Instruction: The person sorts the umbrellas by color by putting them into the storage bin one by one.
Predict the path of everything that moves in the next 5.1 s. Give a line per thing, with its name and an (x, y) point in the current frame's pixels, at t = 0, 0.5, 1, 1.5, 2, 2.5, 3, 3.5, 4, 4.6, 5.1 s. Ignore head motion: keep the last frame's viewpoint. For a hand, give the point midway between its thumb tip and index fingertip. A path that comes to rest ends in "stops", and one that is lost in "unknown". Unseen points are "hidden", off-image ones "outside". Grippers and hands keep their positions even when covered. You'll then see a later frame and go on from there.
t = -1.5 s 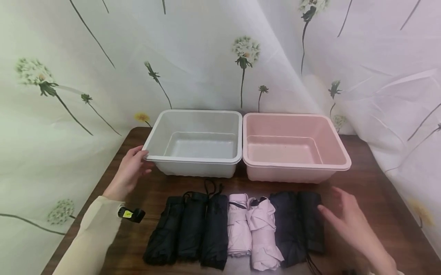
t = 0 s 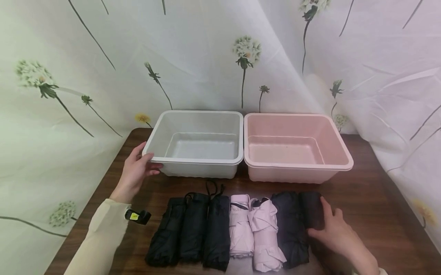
slim black folded umbrella: (314, 218) (314, 219) (324, 216) (364, 206) (374, 185) (352, 167) (324, 156) (288, 147) (270, 143) (247, 137) (242, 136)
right hand: (305, 213) (306, 210) (319, 208) (361, 197) (364, 179) (344, 163) (316, 151) (280, 144) (264, 139) (241, 132) (234, 132)

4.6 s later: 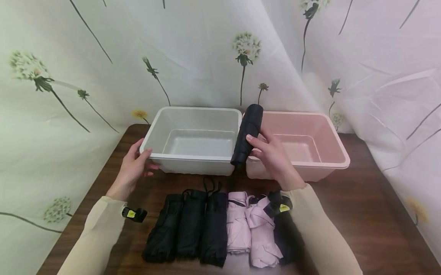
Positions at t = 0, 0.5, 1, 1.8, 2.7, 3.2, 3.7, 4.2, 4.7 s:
slim black folded umbrella: (247, 134) (241, 134) (235, 131) (233, 128) (230, 128) (209, 151) stops
right hand: (240, 130) (233, 130) (227, 126) (223, 125) (225, 124) (226, 121) (240, 119) (273, 114) (311, 122)

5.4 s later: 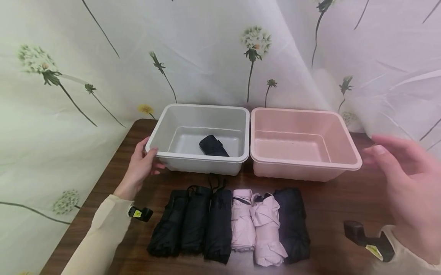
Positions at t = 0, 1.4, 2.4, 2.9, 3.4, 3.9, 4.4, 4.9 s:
bulky black folded umbrella: (293, 225) (292, 224) (291, 223) (291, 223) (292, 220) (295, 219) (300, 216) (305, 212)
right hand: (362, 144) (286, 203) (282, 212) (283, 212) (287, 210) (289, 207) (295, 203) (301, 200)

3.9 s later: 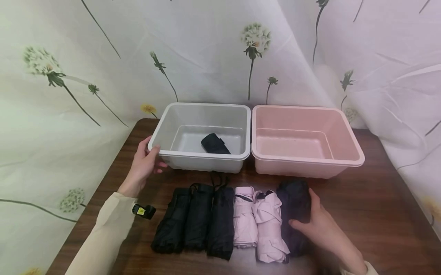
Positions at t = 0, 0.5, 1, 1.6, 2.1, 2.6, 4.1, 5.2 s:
bulky black folded umbrella: (296, 215) (301, 213) (306, 208) (307, 198) (311, 185) (309, 171) (276, 135) (245, 127)
right hand: (291, 204) (297, 200) (302, 197) (302, 186) (308, 175) (304, 162) (272, 130) (243, 121)

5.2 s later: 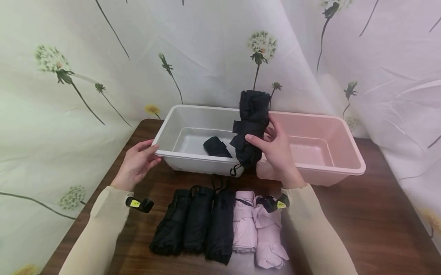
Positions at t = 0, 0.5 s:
bulky black folded umbrella: (251, 128) (241, 122)
right hand: (248, 124) (238, 120)

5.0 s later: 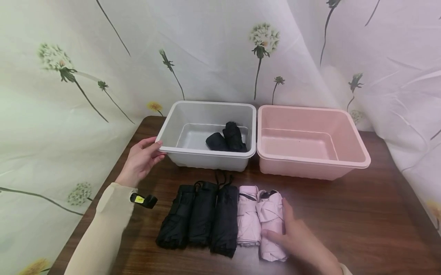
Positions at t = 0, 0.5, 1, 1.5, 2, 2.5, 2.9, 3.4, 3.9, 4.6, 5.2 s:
loosely folded pink umbrella: (272, 225) (272, 225) (274, 224) (275, 217) (283, 203) (294, 182) (302, 161) (303, 147) (297, 135) (294, 125) (291, 121)
right hand: (265, 212) (266, 213) (268, 213) (271, 209) (278, 199) (288, 183) (294, 165) (294, 150) (287, 140) (285, 129) (280, 125)

